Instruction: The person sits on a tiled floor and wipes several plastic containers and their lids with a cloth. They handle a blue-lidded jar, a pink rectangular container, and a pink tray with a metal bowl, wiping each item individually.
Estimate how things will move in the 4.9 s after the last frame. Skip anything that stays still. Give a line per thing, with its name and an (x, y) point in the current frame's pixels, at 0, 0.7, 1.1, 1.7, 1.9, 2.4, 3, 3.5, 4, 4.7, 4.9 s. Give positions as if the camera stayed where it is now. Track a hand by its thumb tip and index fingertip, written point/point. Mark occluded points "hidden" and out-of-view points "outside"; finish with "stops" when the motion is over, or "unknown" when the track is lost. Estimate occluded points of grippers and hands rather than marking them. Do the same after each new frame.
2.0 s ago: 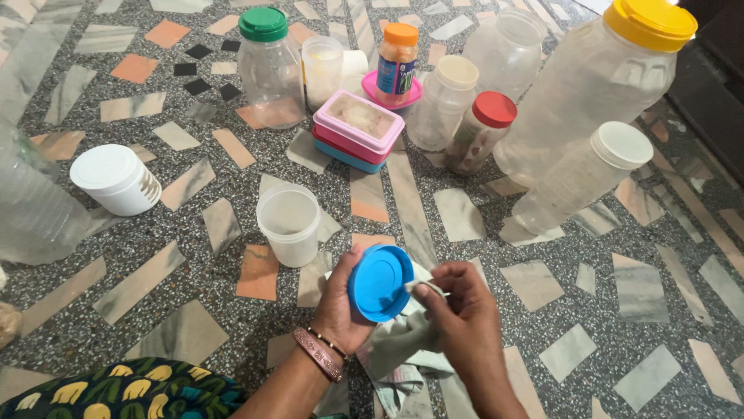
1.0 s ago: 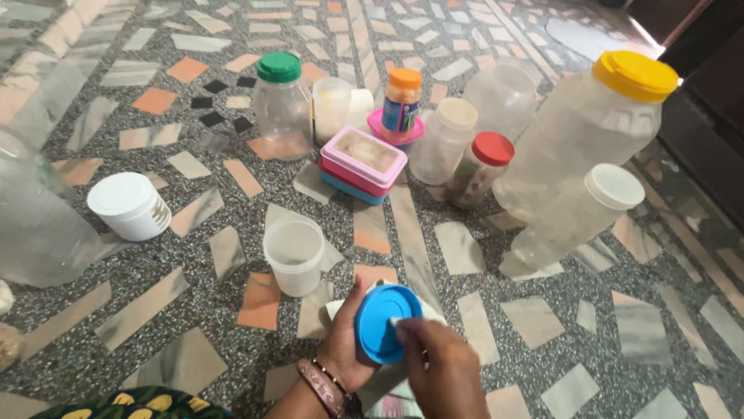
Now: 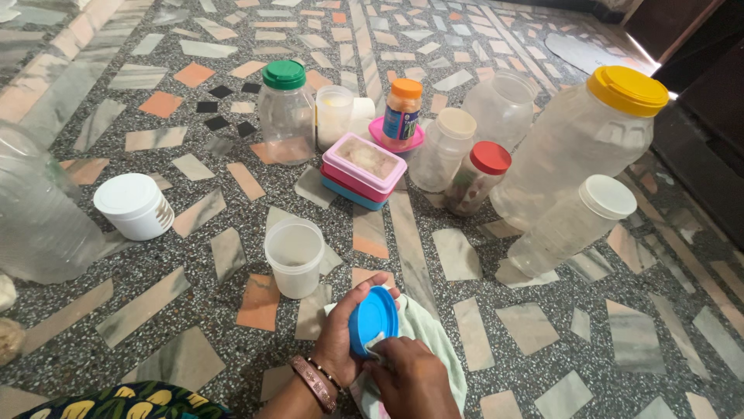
blue round jar lid: (373, 321) (394, 323) (375, 318) (384, 303) (390, 296) (391, 309) (395, 345) (392, 321) (400, 333) (444, 331) (450, 324)
pale green cloth: (421, 349) (392, 374) (407, 356) (414, 357) (401, 355) (393, 374) (484, 398) (468, 385) (490, 388) (438, 400) (438, 400)
left hand: (361, 288)/(382, 281) (374, 289)/(387, 309) (363, 294)/(385, 297) (352, 287)/(368, 294) (364, 289)/(378, 297) (365, 293)/(370, 301) (392, 318)/(397, 318) (374, 318)/(376, 310) (372, 359)/(377, 338) (393, 338)/(388, 301) (343, 276)/(295, 217)
right hand: (373, 371)/(376, 350) (412, 323)/(419, 297) (382, 336)/(389, 297) (351, 373)/(376, 328) (362, 357)/(382, 309) (385, 357)/(413, 323) (424, 327)/(425, 304) (442, 297)/(397, 303) (454, 305)/(439, 302) (441, 320)/(454, 293) (453, 313)/(454, 289)

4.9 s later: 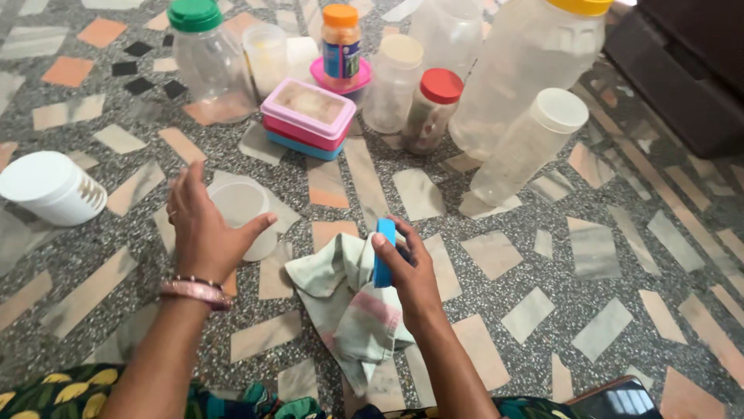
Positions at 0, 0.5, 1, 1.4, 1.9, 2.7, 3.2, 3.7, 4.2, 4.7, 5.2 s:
blue round jar lid: (384, 253) (382, 247) (374, 250) (353, 258) (357, 258) (356, 230) (367, 242) (375, 278) (365, 262) (238, 160) outside
small translucent plastic jar: (244, 215) (298, 220) (356, 262) (338, 266) (340, 265) hidden hidden (347, 271) (342, 272) (248, 187) outside
left hand: (270, 220)/(197, 160) (322, 249)/(261, 173) (373, 304)/(339, 207) (360, 302)/(334, 212) (365, 301)/(325, 210) (372, 251)/(348, 175) (365, 264)/(354, 194) (376, 310)/(363, 243) (361, 285)/(350, 242) (278, 199)/(223, 131) (19, 38)/outside
right hand: (381, 239)/(389, 218) (371, 244)/(405, 211) (358, 260)/(375, 215) (355, 286)/(363, 218) (354, 283)/(367, 221) (340, 221)/(369, 190) (341, 222)/(380, 199) (390, 245)/(400, 230) (347, 260)/(371, 232) (402, 204)/(426, 200) (380, 228)/(401, 222)

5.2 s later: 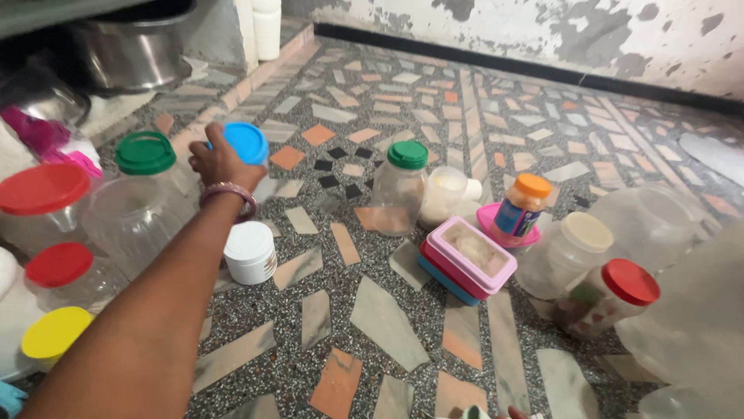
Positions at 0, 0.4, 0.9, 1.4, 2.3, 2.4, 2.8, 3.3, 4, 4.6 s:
blue round jar lid: (242, 144) (199, 193) (222, 230) stops
small translucent plastic jar: (246, 172) (206, 223) (218, 250) stops
pale green cloth: (471, 413) (471, 413) (471, 413) outside outside outside outside outside outside outside
hot pink rectangular container: (465, 269) (465, 269) (465, 269) (464, 266) outside outside outside outside outside outside
light pink rectangular lid: (471, 253) (471, 253) (471, 253) (470, 250) outside outside outside outside outside outside
left hand: (264, 170)/(217, 126) (214, 212)/(171, 181) (360, 214)/(351, 216) (461, 258)/(442, 265) outside outside outside outside outside/(472, 403) outside
right hand: (483, 391)/(505, 390) (475, 404)/(493, 397) (481, 415)/(491, 402) outside/(500, 408) outside outside outside outside outside outside

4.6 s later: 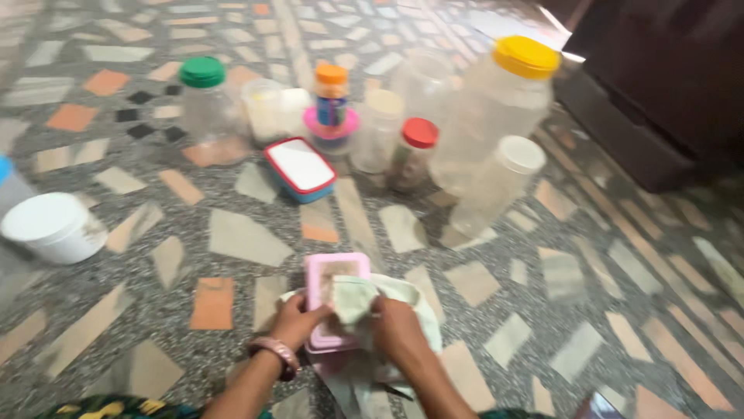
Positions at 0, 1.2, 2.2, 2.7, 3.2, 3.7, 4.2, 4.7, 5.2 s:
pale green cloth: (378, 320) (391, 317) (367, 312) (346, 314) (386, 339) (407, 325) (392, 305) (380, 307) (373, 308)
hot pink rectangular container: (334, 312) (318, 305) (302, 288) (305, 286) (375, 297) (353, 313) (346, 264) (320, 256) (298, 259)
light pink rectangular lid: (338, 299) (338, 301) (330, 274) (327, 291) (385, 305) (365, 321) (366, 269) (345, 255) (326, 254)
left hand: (329, 306)/(322, 295) (330, 298)/(325, 286) (326, 321)/(318, 271) (327, 315)/(321, 257) (371, 321)/(365, 254) (341, 335)/(350, 270) (345, 295)/(339, 246) (334, 285)/(325, 251) (317, 276)/(314, 250)
right hand: (375, 318)/(372, 308) (330, 320)/(355, 289) (336, 324)/(321, 285) (351, 281)/(346, 248) (407, 293)/(405, 258) (396, 278)/(405, 246) (362, 311)/(393, 294) (384, 291)/(387, 270) (342, 304)/(352, 267)

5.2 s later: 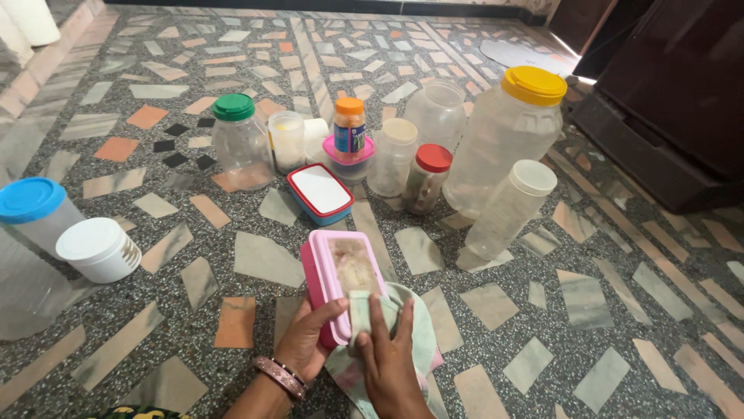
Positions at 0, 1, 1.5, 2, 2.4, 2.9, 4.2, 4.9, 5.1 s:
pale green cloth: (393, 338) (368, 353) (386, 340) (366, 354) (380, 355) (369, 369) stops
hot pink rectangular container: (323, 289) (316, 289) (317, 292) (374, 278) (371, 290) (355, 312) (347, 307) stops
light pink rectangular lid: (349, 283) (344, 282) (347, 284) (400, 274) (404, 281) (372, 313) (355, 319) stops
left hand: (339, 303)/(337, 277) (331, 299)/(331, 275) (334, 298)/(339, 290) (369, 332)/(363, 274) (371, 342)/(369, 284) (369, 344)/(351, 290) (353, 340)/(350, 276) (361, 339)/(350, 276) (355, 339)/(350, 278)
right hand: (363, 331)/(373, 295) (370, 339)/(373, 330) (352, 342)/(350, 330) (393, 317)/(398, 312) (404, 316)/(399, 309) (374, 349)/(374, 336) (391, 310)/(379, 308) (379, 307)/(378, 305) (372, 305)/(374, 299)

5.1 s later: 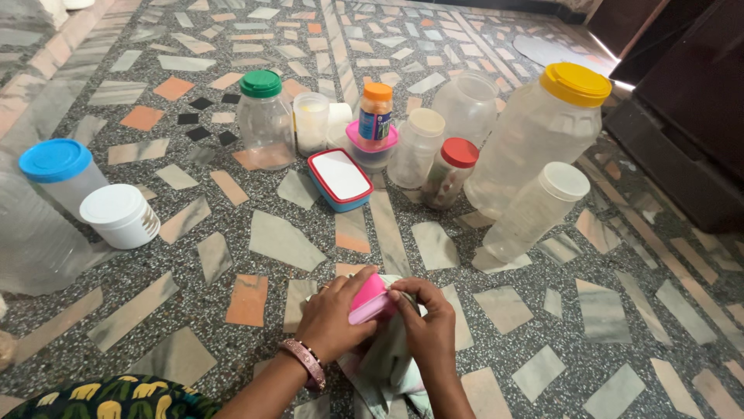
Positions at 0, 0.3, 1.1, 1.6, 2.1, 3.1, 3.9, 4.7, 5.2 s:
pale green cloth: (387, 355) (384, 356) (392, 349) (397, 329) stops
hot pink rectangular container: (366, 293) (366, 295) (346, 292) (344, 308) (355, 320) (357, 323) (339, 315) (300, 292) (291, 297)
light pink rectangular lid: (371, 307) (370, 307) (369, 304) (361, 301) (370, 311) (374, 319) (405, 312) (415, 316) (415, 307)
small steel bowl: hidden hidden hidden hidden hidden hidden (355, 326) (316, 298) (309, 304)
left hand: (373, 328)/(372, 266) (374, 325)/(372, 265) (365, 295)/(334, 252) (343, 272)/(327, 260) (362, 292)/(334, 261) (373, 308)/(343, 263) (349, 295)/(330, 259) (249, 281)/(249, 270) (285, 300)/(280, 283)
right hand: (394, 295)/(395, 289) (391, 294)/(393, 287) (416, 311)/(413, 305) (359, 344)/(369, 289) (378, 335)/(370, 289) (377, 327)/(376, 303) (432, 306)/(442, 281) (449, 318)/(464, 306) (449, 316)/(463, 306)

